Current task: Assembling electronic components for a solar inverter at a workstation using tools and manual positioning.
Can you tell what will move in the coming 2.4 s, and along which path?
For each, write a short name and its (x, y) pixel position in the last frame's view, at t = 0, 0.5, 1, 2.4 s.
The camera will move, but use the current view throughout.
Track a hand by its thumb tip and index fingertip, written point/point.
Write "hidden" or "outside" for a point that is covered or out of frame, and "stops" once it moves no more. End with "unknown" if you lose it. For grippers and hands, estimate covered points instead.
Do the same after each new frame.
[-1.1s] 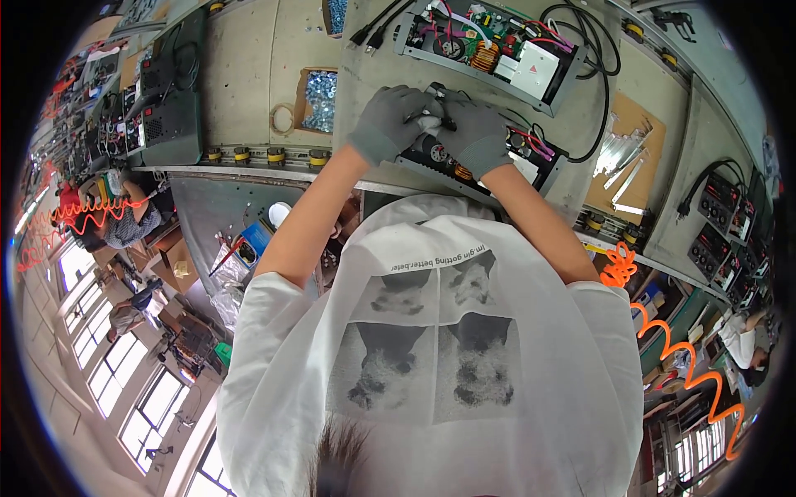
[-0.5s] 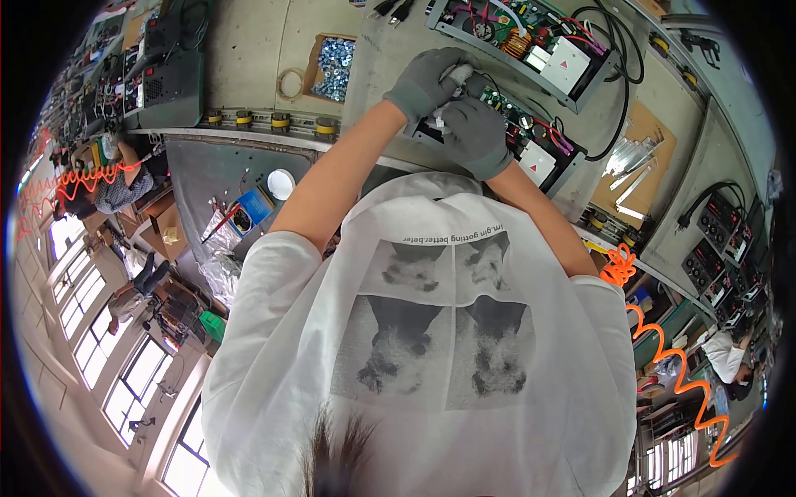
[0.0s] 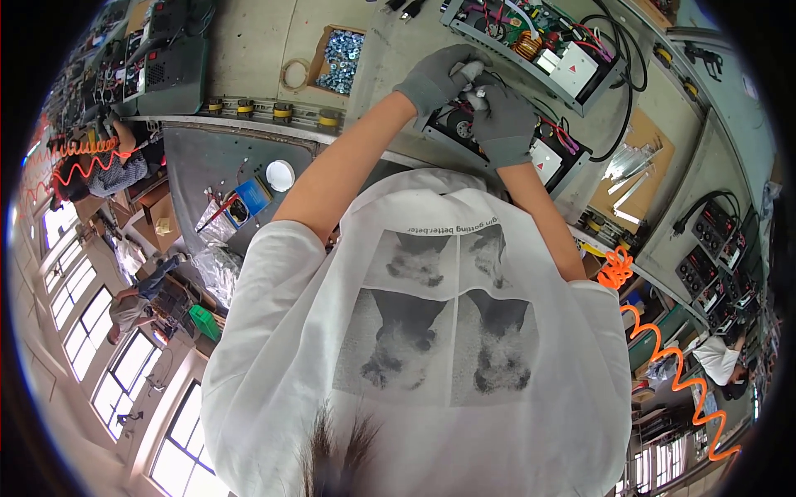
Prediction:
small gray-white ribbon cable connector: (470, 80) (446, 105) (451, 96) (457, 81)
left hand: (477, 69)/(481, 62) (437, 105)/(457, 82) (444, 99)/(454, 76) (460, 90)/(452, 71)
right hand: (478, 100)/(482, 92) (453, 111)/(449, 102) (458, 103)/(455, 93) (488, 79)/(491, 77)

